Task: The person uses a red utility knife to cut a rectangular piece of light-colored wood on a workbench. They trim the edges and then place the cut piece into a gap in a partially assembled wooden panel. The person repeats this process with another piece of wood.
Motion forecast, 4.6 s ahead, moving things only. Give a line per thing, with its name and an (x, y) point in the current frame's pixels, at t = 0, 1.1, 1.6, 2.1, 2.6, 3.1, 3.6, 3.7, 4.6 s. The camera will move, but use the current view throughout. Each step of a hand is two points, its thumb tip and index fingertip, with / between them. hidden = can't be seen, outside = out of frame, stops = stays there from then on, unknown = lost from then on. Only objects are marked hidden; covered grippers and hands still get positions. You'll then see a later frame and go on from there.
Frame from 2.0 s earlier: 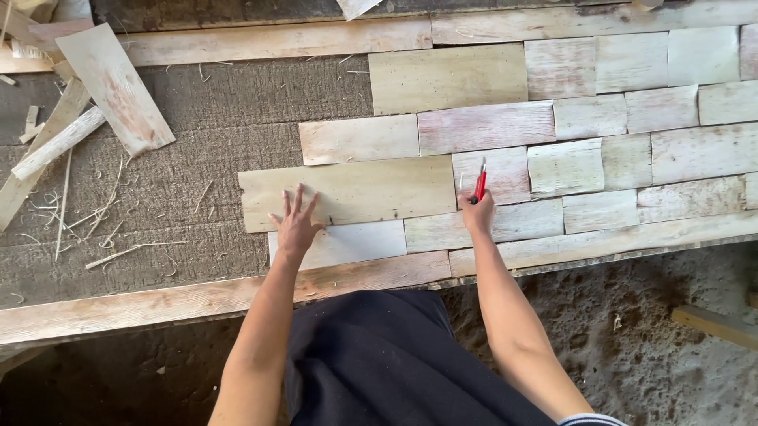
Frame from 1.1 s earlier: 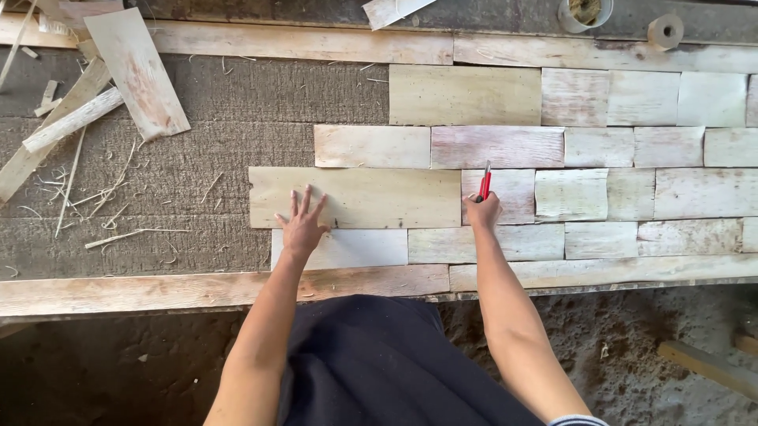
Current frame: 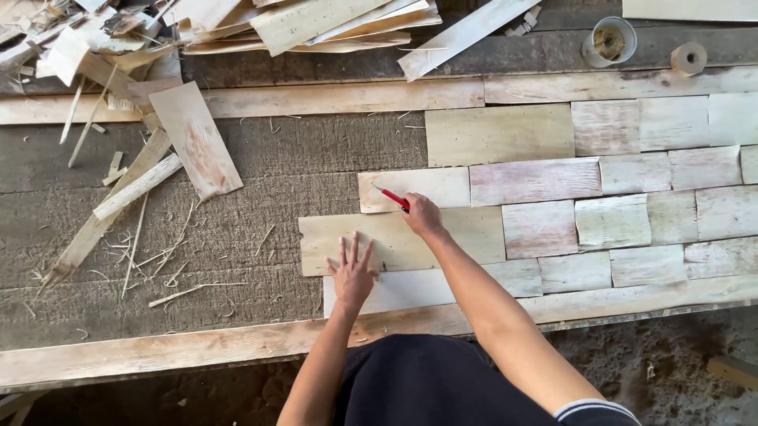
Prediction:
red utility knife: (396, 199) (512, 228) (517, 235) (518, 233) (417, 230) (412, 228) (412, 229) (413, 229) (413, 255)
right hand: (403, 209)/(402, 204) (498, 243)/(502, 245) (502, 253)/(505, 254) (503, 246)/(505, 253) (414, 247)/(418, 242) (407, 244)/(413, 240) (405, 247)/(412, 243) (405, 246)/(412, 243) (408, 272)/(413, 270)

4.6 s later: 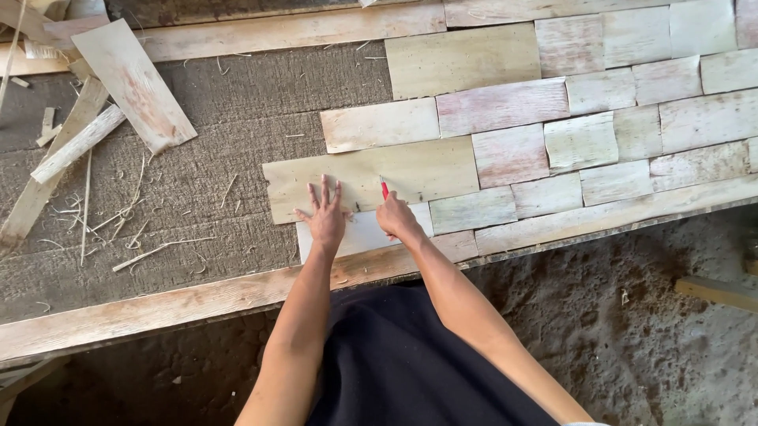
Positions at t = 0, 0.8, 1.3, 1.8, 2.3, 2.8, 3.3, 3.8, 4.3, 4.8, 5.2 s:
red utility knife: (385, 191) (430, 196) (483, 170) (481, 173) (484, 178) (373, 185) (323, 199) (319, 208) (312, 198) (315, 201) (318, 203)
wide yellowish veneer sheet: (371, 180) (373, 180) (373, 178) (371, 179) (355, 185) (247, 219) (207, 221) stops
long narrow wood strip: (52, 162) (52, 162) (52, 162) (52, 162) (52, 162) (52, 162) (52, 162) (87, 157) outside (71, 149) (63, 171)
left hand: (348, 214)/(340, 183) (352, 212)/(334, 183) (306, 218)/(274, 209) (292, 202)/(266, 202) (251, 219)/(243, 217) (148, 267)/(136, 268) (83, 254)/(62, 250) (45, 221)/(41, 221) (33, 252)/(36, 244) (88, 239)/(84, 224) (94, 239)/(94, 223)
right hand: (381, 208)/(387, 207) (424, 208)/(426, 213) (475, 185)/(480, 182) (473, 188)/(477, 183) (468, 183)/(475, 183) (354, 194)/(363, 187) (303, 207)/(316, 201) (300, 216)/(315, 210) (294, 209)/(308, 203) (297, 210)/(310, 205) (301, 211)/(314, 205)

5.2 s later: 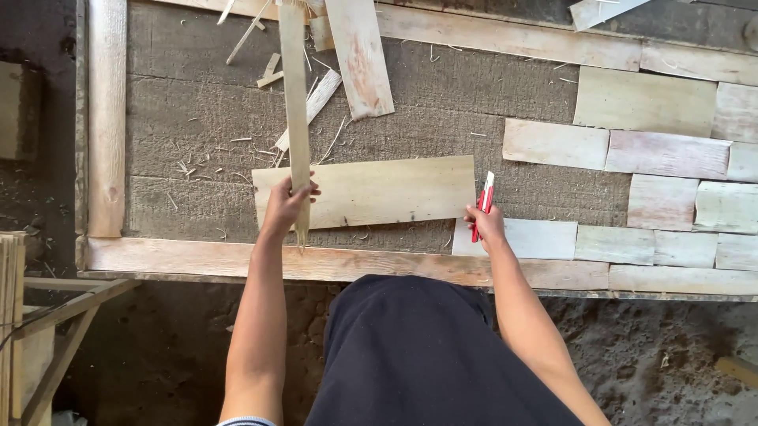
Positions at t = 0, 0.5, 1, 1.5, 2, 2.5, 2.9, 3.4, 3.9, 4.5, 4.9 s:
red utility knife: (484, 202) (491, 199) (490, 202) (493, 198) (502, 185) (501, 162) (462, 166) (421, 195) (467, 209) (457, 197) (416, 200)
wide yellowish veneer sheet: (365, 193) (372, 190) (369, 192) (369, 191) (375, 185) (376, 159) stops
long narrow wood strip: (296, 118) (346, 148) (325, 175) (325, 175) (333, 150) (334, 138) (354, 152) (373, 150) (438, 149) (428, 144) (380, 151)
red-stained veneer piece: (360, 54) (360, 54) (360, 54) (360, 54) (360, 54) (360, 54) (360, 54) (360, 54) (360, 54) (326, 22) (251, 61)
left hand: (311, 188)/(311, 173) (290, 145)/(278, 168) (311, 165)/(300, 169) (367, 193)/(325, 172) (354, 200)/(323, 176) (344, 174)/(336, 163) (370, 181)/(359, 173) (350, 148)/(348, 148) (366, 114)/(346, 110) (322, 95)/(313, 92) (301, 146)/(298, 132)
right hand: (467, 206)/(475, 203) (474, 199)/(481, 197) (472, 204)/(480, 201) (475, 199)/(481, 199) (482, 184)/(486, 185) (482, 162)/(489, 159) (441, 173)/(448, 177) (404, 218)/(412, 207) (444, 217)/(454, 211) (436, 207)/(444, 202) (400, 216)/(407, 207)

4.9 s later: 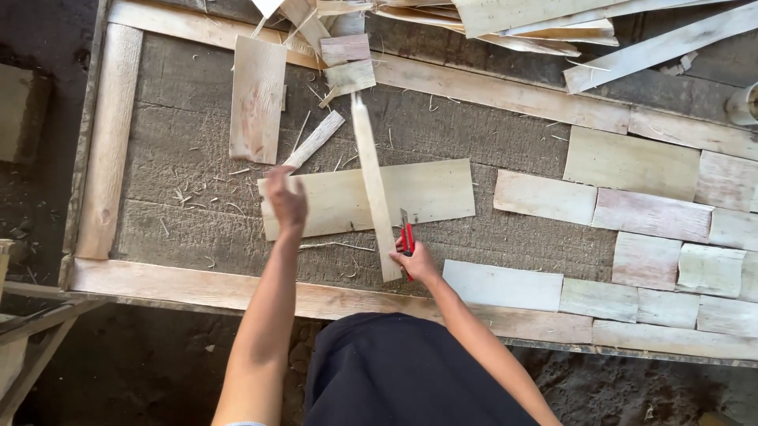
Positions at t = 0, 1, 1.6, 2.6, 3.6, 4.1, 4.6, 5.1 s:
red utility knife: (407, 240) (391, 236) (401, 233) (395, 238) (397, 234) (398, 222) stops
long narrow wood strip: (375, 189) (366, 191) (365, 187) (366, 187) (372, 171) (361, 165) stops
left hand: (298, 181)/(297, 168) (373, 221)/(369, 190) (374, 223)/(370, 188) (373, 224)/(364, 188) (372, 214)/(366, 207) (370, 204)/(360, 175) (372, 215)/(369, 183) (372, 214)/(369, 182)
right hand: (390, 255)/(398, 246) (380, 254)/(384, 248) (382, 249)/(390, 247) (375, 258)/(383, 255) (371, 252)/(384, 251) (380, 238)/(387, 237) stops

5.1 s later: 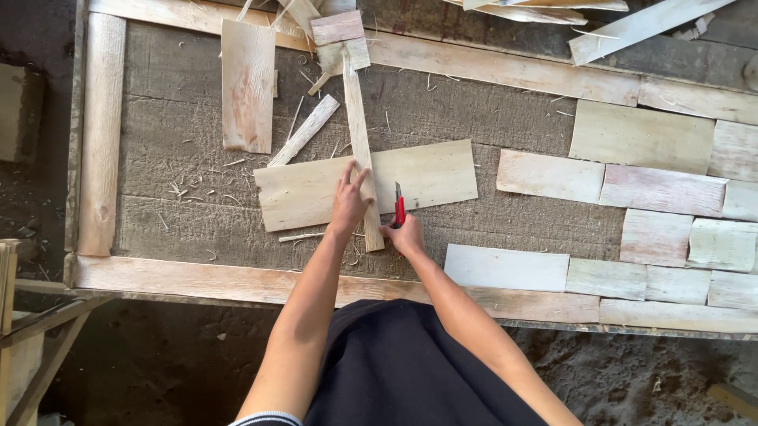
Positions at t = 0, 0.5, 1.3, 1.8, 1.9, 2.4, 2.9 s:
red utility knife: (399, 209) (398, 209) (396, 208) (392, 220) (390, 223) (380, 228) (379, 227)
right hand: (381, 231)/(391, 227) (379, 231)/(388, 228) (380, 230)/(386, 228) (373, 237)/(390, 233) (365, 239)/(392, 228) (363, 245)/(386, 232) (364, 247)/(384, 233)

